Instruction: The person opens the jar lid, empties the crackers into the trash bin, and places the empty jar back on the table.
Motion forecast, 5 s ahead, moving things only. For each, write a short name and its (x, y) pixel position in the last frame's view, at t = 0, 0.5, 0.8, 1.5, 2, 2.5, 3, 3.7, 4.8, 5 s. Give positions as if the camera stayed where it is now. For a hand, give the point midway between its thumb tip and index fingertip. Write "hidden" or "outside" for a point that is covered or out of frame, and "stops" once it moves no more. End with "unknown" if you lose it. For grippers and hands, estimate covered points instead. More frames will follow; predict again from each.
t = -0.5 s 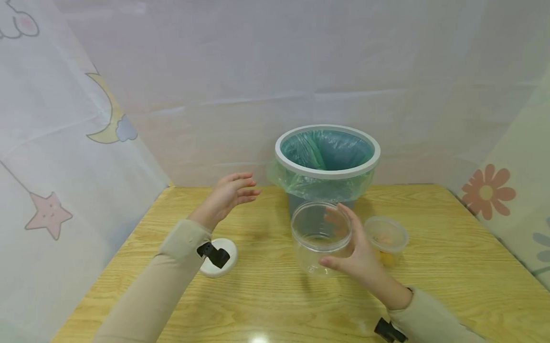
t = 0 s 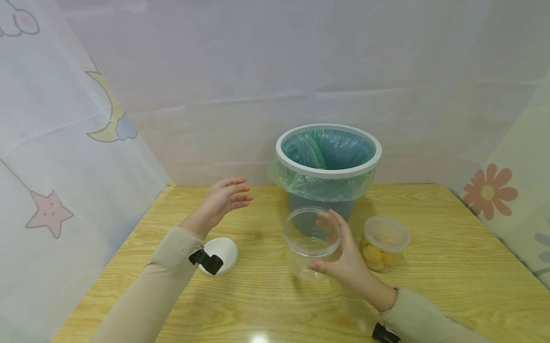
clear plastic jar: (311, 243) (301, 245) (297, 248) (285, 250) (276, 246) (273, 240) (273, 238) (278, 243) (272, 243) (272, 242)
left hand: (250, 183) (243, 188) (241, 190) (239, 194) (238, 196) (237, 196) (236, 197) (238, 205) (239, 211) (239, 210)
right hand: (324, 234) (313, 237) (309, 241) (295, 243) (286, 237) (282, 231) (282, 229) (287, 236) (284, 238) (283, 237)

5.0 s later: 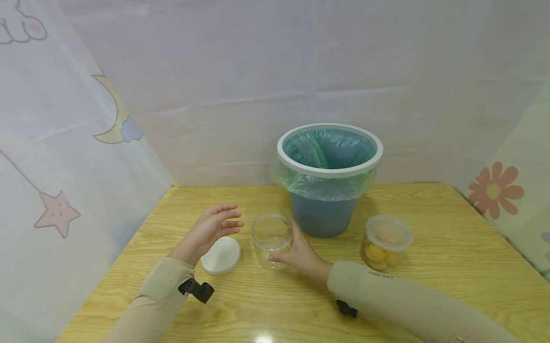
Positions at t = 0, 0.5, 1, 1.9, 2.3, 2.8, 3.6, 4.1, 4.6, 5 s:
left hand: (241, 210) (247, 212) (260, 214) (281, 219) (288, 220) (307, 224) unknown
right hand: (284, 236) (289, 238) (304, 242) (347, 224) (363, 221) (374, 219) (382, 219) (378, 219) (374, 224) (374, 224)

